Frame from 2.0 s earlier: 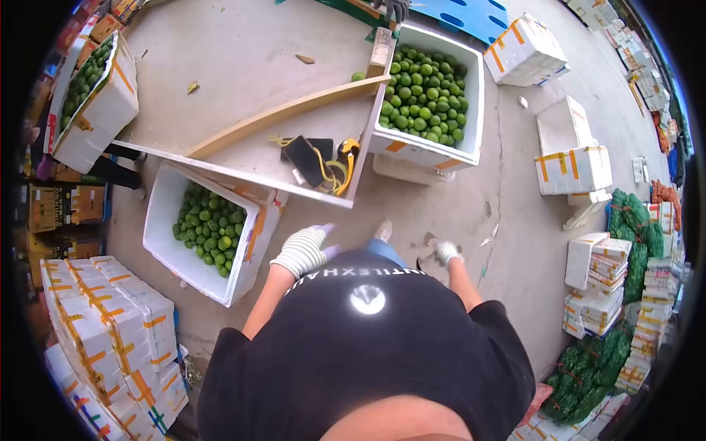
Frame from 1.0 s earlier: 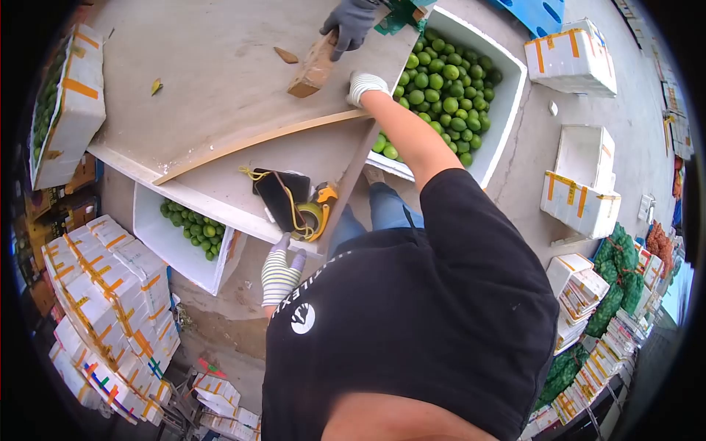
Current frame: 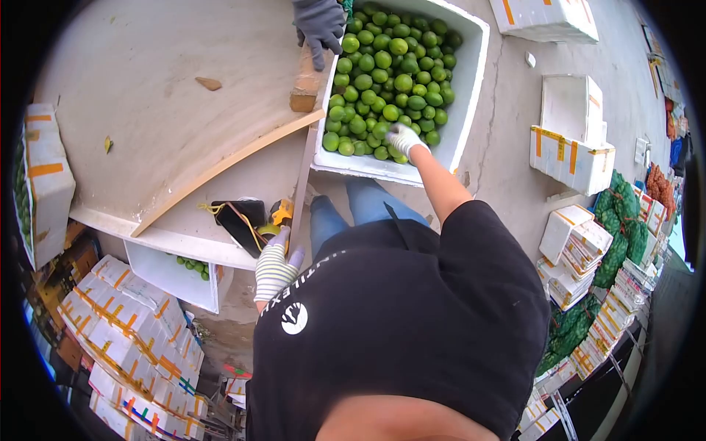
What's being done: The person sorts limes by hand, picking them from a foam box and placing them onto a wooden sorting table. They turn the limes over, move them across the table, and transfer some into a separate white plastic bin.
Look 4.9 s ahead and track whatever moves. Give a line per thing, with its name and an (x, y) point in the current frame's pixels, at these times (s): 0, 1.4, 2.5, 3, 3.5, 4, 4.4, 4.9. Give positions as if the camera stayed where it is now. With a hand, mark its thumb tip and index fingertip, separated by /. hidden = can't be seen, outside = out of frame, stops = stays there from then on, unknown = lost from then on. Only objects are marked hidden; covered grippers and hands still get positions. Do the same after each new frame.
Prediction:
large green lime: hidden (371, 61) (367, 79) (384, 97) hidden hidden hidden hidden
left hand: (299, 250)/(284, 229) (307, 215)/(300, 195) (312, 214)/(308, 189) (298, 215)/(288, 193) (242, 207)/(232, 190) (215, 219)/(214, 214) stops
right hand: (387, 135)/(391, 128) (364, 69)/(371, 48) (361, 104)/(364, 52) (386, 89)/(387, 92) (346, 72)/(339, 67) (267, 119)/(278, 118) (263, 105)/(259, 98) (260, 118)/(255, 107)

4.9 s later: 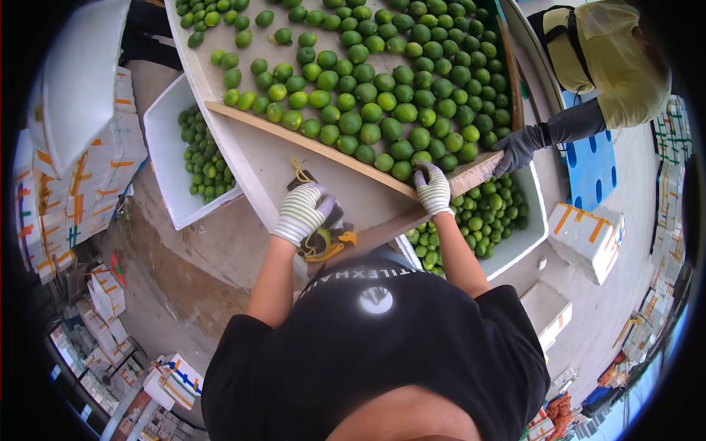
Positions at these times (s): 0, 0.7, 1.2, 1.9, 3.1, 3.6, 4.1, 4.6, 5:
dark green lime: hidden (347, 36) (332, 41) (204, 167) hidden hidden hidden hidden hidden
yellow-green lime: hidden hidden hidden hidden (264, 122) (254, 132) (288, 120) hidden hidden
green lime: hidden hidden hidden hidden hidden hidden (306, 62) (276, 140) (264, 149)
left hand: (331, 200)/(327, 196) (312, 217)/(311, 203) (289, 151)/(297, 139) (188, 164)/(207, 157) (282, 124)/(260, 103) (239, 123)/(255, 119) (294, 120)/(284, 105) (272, 123)/(280, 123) (260, 132)/(269, 127)
right hand: (418, 173)/(420, 162) (343, 47)/(346, 27) (346, 37)/(323, 29) (341, 116)/(341, 104) (319, 70)/(322, 56) (312, 78)/(317, 61) (316, 52)/(305, 65) (301, 83)/(303, 70) (296, 60)/(281, 73)

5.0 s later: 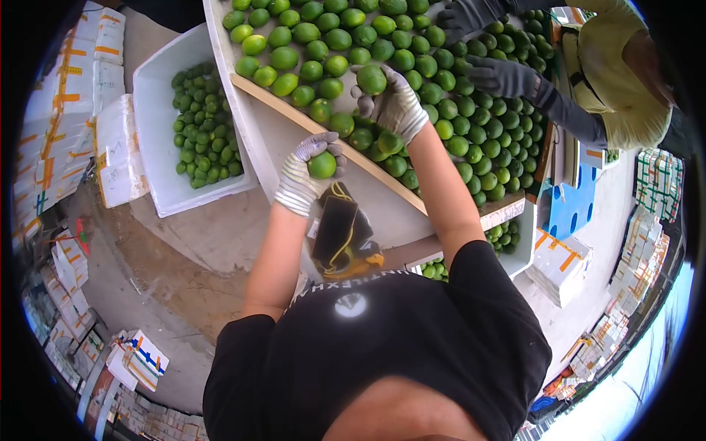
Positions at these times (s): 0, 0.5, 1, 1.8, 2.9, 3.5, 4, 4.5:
green lime: (372, 79) (336, 160) (197, 145) hidden hidden hidden hidden hidden
yellow-green lime: hidden hidden hidden (476, 158) (435, 180) hidden hidden (436, 178)
green lime: hidden hidden hidden hidden hidden (514, 186) (476, 186) (448, 215)
left hand: (321, 144)/(330, 138) (330, 133)/(349, 126) (174, 151)/(205, 140) (396, 164)/(401, 161) (429, 201)/(441, 172) (463, 200)/(469, 175) (484, 171)/(484, 171) (457, 195)/(457, 198)
right hand: (385, 65)/(353, 70) (380, 106)/(386, 87) (472, 167)/(475, 157) (498, 160)/(474, 146) (499, 163)/(513, 149) (532, 190)/(500, 173) (508, 192)/(511, 175) (511, 150)/(521, 145)

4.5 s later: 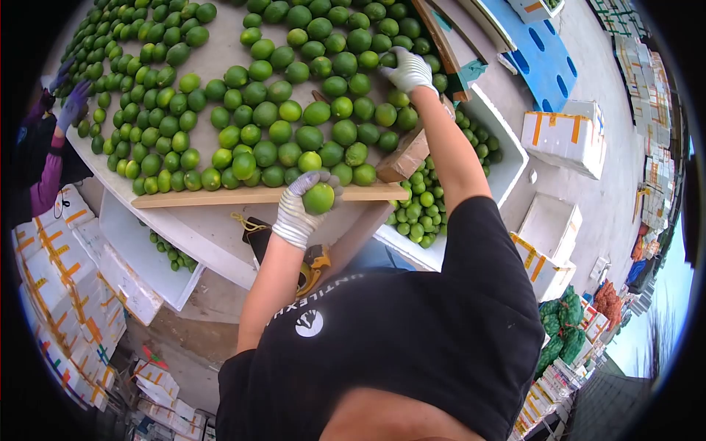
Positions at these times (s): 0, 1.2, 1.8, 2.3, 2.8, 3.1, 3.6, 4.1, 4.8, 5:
green lime: (319, 198) (161, 239) hidden hidden hidden hidden hidden hidden hidden hidden
green lime: hidden hidden hidden hidden hidden (309, 84) (304, 154) (322, 148) (357, 174) (357, 174)
left hand: (311, 174)/(321, 174) (141, 231)/(153, 220) (148, 253)/(149, 252) (207, 222)/(199, 208) (233, 214)/(229, 200) (246, 204)/(244, 188) (281, 143)/(307, 122) (298, 134)/(330, 123) (321, 184)/(327, 166) (322, 185)/(326, 166)
right hand: (382, 70)/(392, 55) (360, 72)/(362, 52) (438, 112)/(439, 102) (330, 101)/(335, 75) (317, 95)/(329, 74) (296, 93)/(310, 73) (308, 182)/(308, 125) (406, 131)/(403, 120) (405, 36)/(407, 28) (358, 48)/(379, 30)

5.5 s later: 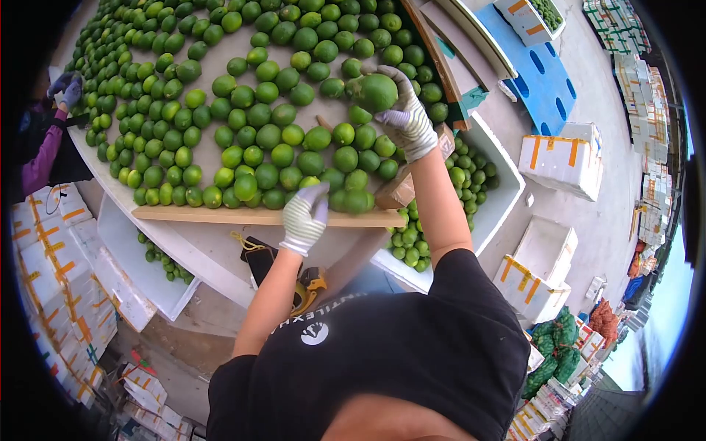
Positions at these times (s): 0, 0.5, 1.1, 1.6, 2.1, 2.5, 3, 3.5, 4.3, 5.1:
large green lime: (376, 93) (336, 156) (278, 140) stops
green lime: hidden hidden hidden (386, 109) (270, 230) (151, 275) hidden hidden hidden hidden
yellow-green lime: hidden hidden hidden hidden hidden hidden hidden hidden (236, 212) (197, 193)
left hand: (323, 201)/(326, 186) (342, 156)/(334, 135) (303, 199)/(301, 179) (303, 200)/(301, 182) (278, 228)/(268, 199) (140, 278)/(154, 266) (151, 234)/(151, 223) (234, 232)/(242, 218) (243, 207)/(253, 189) (199, 180)/(204, 167)
right hand: (376, 117)/(380, 68) (347, 178)/(338, 138) (397, 69)/(409, 58) (392, 133)/(397, 83) (290, 253)/(274, 217) (369, 223)/(368, 206) (312, 200)/(316, 171) (297, 200)/(315, 178) (303, 208)/(304, 196) (260, 209)/(280, 191)

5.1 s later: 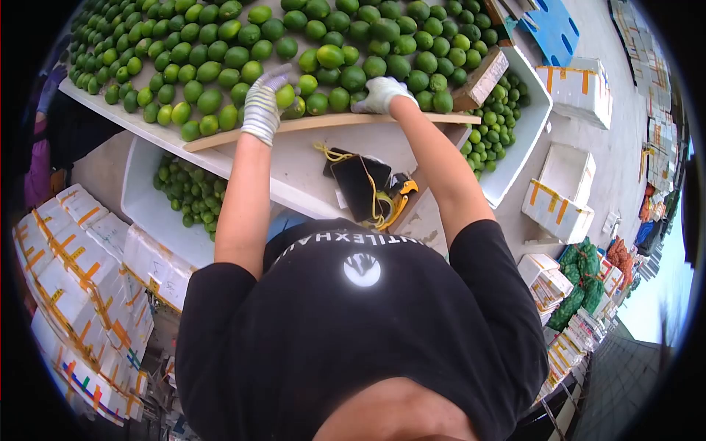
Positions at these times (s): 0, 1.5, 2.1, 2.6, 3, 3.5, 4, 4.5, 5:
green lime: hidden hidden hidden hidden (364, 76) (309, 131) hidden hidden hidden
left hand: (289, 81)/(291, 69) (170, 203)/(158, 209) (292, 119)/(292, 97) (278, 126)/(279, 113) (294, 135)/(298, 123) (301, 113)/(316, 98) (163, 212)/(166, 213) (215, 119)/(216, 106) (297, 96)/(287, 73)
right hand: (355, 109)/(368, 94) (361, 110)/(376, 93) (379, 128)/(376, 74) (355, 86)/(373, 65) (381, 57)/(349, 77) (317, 130)/(314, 104) (332, 76)/(326, 55) (365, 95)/(368, 74) (383, 110)/(392, 89)

